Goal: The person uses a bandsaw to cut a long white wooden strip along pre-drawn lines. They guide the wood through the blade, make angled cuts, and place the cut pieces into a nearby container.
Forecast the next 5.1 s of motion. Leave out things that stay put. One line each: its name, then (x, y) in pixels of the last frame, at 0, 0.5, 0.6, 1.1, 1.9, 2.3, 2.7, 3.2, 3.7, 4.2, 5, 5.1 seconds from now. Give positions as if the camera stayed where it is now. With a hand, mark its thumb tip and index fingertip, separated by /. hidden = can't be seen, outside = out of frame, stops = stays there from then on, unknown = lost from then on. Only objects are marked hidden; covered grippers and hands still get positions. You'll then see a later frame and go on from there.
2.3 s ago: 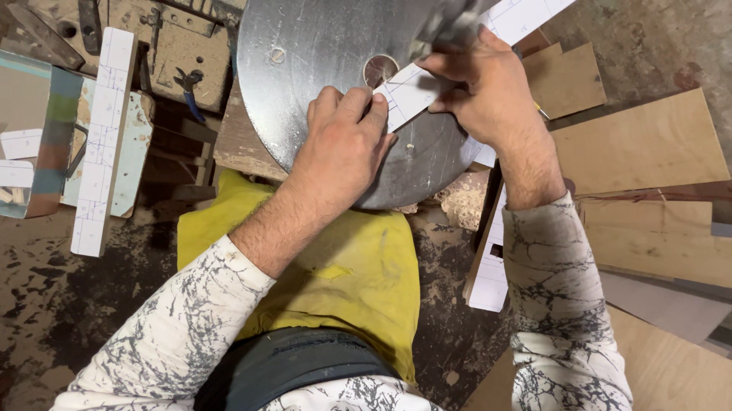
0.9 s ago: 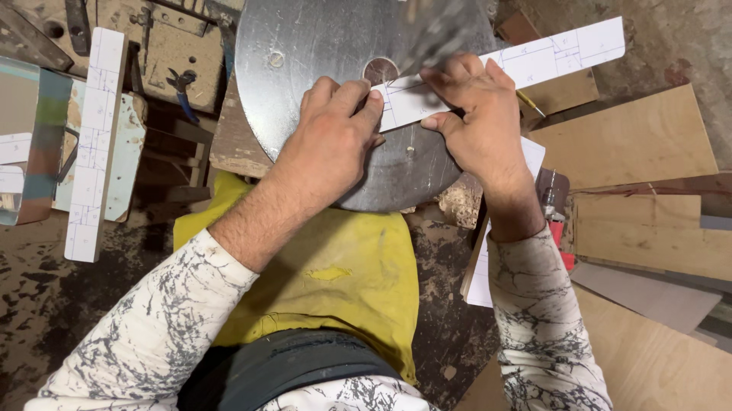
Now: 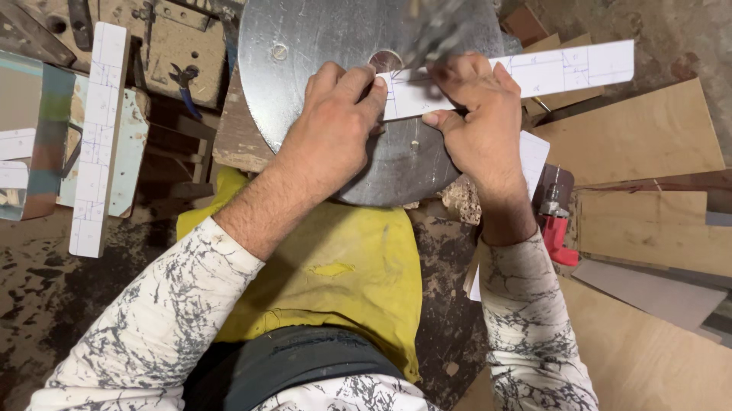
long white marked wooden strip: (499, 79) (501, 100) (502, 107) (498, 120) (494, 123) (495, 122) (494, 119) (494, 119) (494, 119) (496, 112) stops
left hand: (370, 121)/(381, 80) (369, 125)/(384, 85) (371, 126)/(385, 86) (373, 124)/(387, 85) (374, 119)/(389, 84) (371, 120)/(388, 86) (372, 118)/(388, 82) (374, 118)/(389, 82) (370, 114)/(387, 82) (372, 110)/(386, 76) (373, 104)/(389, 76) (372, 103)/(390, 76)
right hand: (421, 114)/(427, 71) (424, 126)/(435, 84) (423, 128)/(435, 84) (421, 134)/(436, 87) (419, 138)/(437, 89) (418, 136)/(436, 86) (420, 132)/(436, 91) (419, 131)/(438, 85) (418, 131)/(436, 88) (419, 126)/(439, 78) stops

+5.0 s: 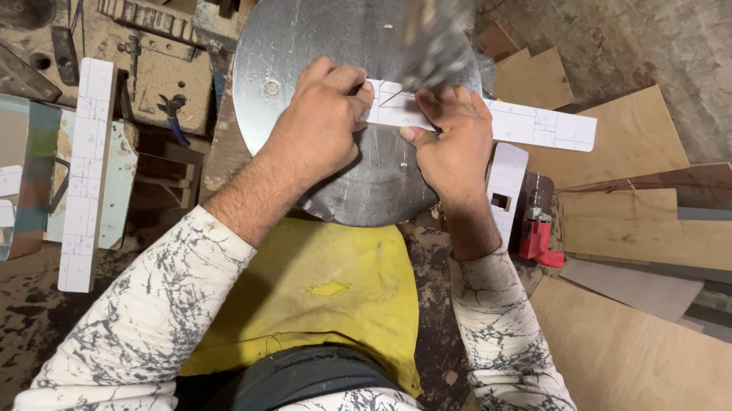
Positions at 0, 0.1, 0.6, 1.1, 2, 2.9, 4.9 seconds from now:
long white marked wooden strip: (474, 116) (473, 115) (474, 112) (470, 112) (471, 108) (431, 203) hidden
small white wooden block: hidden hidden hidden hidden hidden (258, 147) outside
left hand: (356, 119)/(369, 92) (356, 118)/(370, 92) (355, 112)/(367, 90) (351, 112)/(364, 87) (345, 111)/(362, 86) (236, 190)/(185, 131) outside
right hand: (400, 133)/(415, 96) (400, 132)/(415, 95) (400, 123)/(408, 101) (400, 126)/(412, 103) (399, 122)/(409, 106) (361, 229)/(358, 192) unknown

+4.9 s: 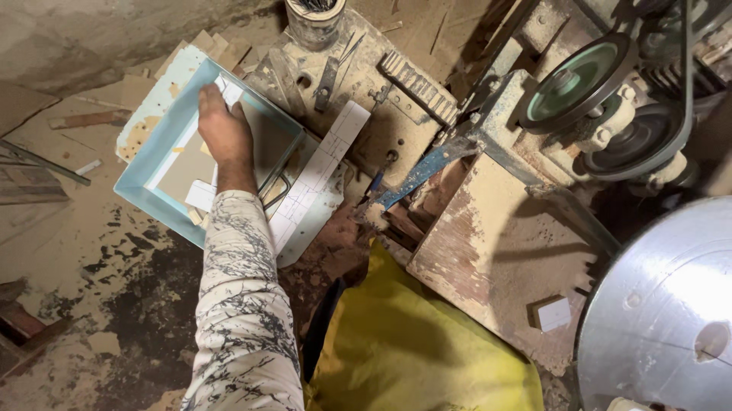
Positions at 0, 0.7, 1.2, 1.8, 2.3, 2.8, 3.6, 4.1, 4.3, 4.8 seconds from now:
small white wooden block: (228, 89) (256, 69) stops
left hand: (237, 103)/(210, 79) (253, 98)/(214, 76) (594, 406)/(625, 367) outside outside outside outside outside outside outside

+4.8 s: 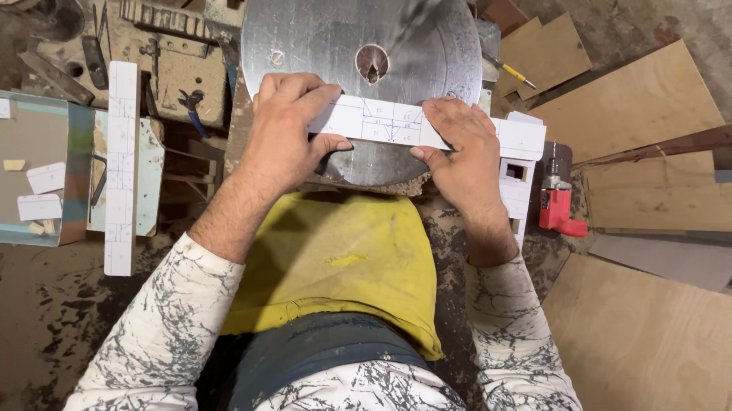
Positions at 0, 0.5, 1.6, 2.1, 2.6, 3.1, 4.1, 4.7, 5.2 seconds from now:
long white marked wooden strip: (421, 126) (422, 127) (401, 118) (400, 113) (406, 115) (427, 122) (397, 110) (395, 102) (397, 99)
left hand: (347, 145)/(340, 89) (345, 141)/(339, 89) (324, 142)/(314, 88) (333, 141)/(324, 84) (337, 142)/(329, 81) (358, 145)/(353, 89) (331, 142)/(329, 86) (333, 137)/(328, 77) (332, 133)/(328, 74)
right hand: (417, 150)/(426, 107) (416, 152)/(428, 105) (408, 141)/(427, 96) (405, 137)/(425, 90) (413, 138)/(433, 93) (433, 145)/(455, 102) (399, 133)/(411, 87) (393, 124)/(412, 79) (392, 119)/(412, 76)

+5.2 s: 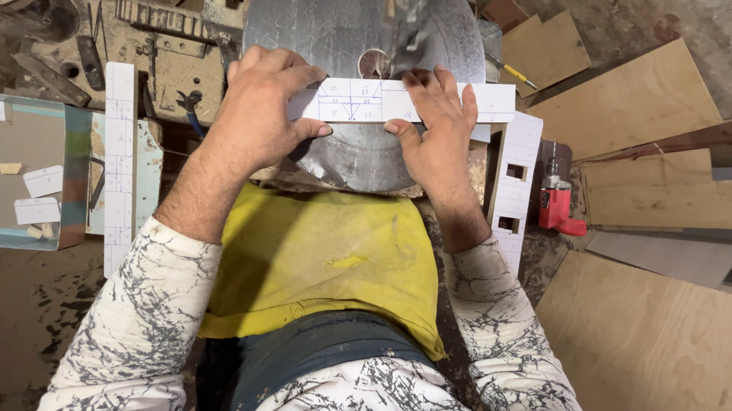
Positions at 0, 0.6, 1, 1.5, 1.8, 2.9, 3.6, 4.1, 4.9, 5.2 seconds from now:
long white marked wooden strip: (391, 100) (393, 102) (394, 101) (394, 101) (393, 101) (393, 101) (398, 94) (410, 80) stops
left hand: (327, 136)/(322, 76) (329, 137)/(325, 76) (329, 134)/(324, 74) (329, 135)/(325, 73) (329, 135)/(325, 74) (327, 136)/(325, 75) (327, 139)/(325, 80) (346, 153)/(328, 100) (351, 148)/(331, 93) (353, 145)/(331, 92)
right hand: (387, 121)/(406, 77) (388, 120)/(409, 78) (388, 118)/(410, 76) (388, 118)/(410, 77) (388, 118)/(409, 74) (389, 121)/(407, 76) (394, 113)/(405, 74) (404, 104)/(407, 63) (407, 100)/(410, 61) (407, 99)/(411, 57)

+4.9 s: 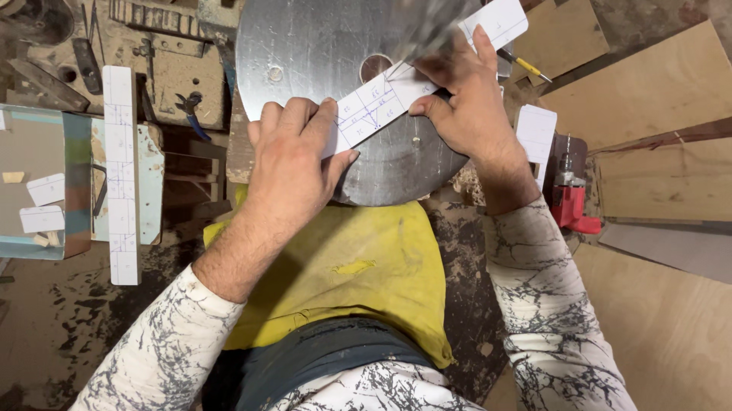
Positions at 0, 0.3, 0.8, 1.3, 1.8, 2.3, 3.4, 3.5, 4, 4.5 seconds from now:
long white marked wooden strip: (412, 85) (413, 83) (414, 79) (412, 75) (411, 73) (412, 71) (386, 91) stops
left hand: (352, 159)/(331, 104) (354, 156)/(331, 102) (353, 152)/(330, 97) (353, 151)/(328, 96) (353, 152)/(330, 96) (347, 157)/(330, 101) (378, 199)/(360, 116) (369, 199)/(360, 87) (361, 200)/(373, 72) (356, 198)/(373, 72)
right hand: (410, 106)/(413, 65) (410, 105)/(414, 61) (411, 102)/(409, 57) (410, 96)/(405, 47) (409, 98)/(404, 48) (408, 98)/(406, 73) (397, 139)/(392, 44) (399, 140)/(390, 46) (400, 161)/(409, 72) (394, 182)/(407, 73)

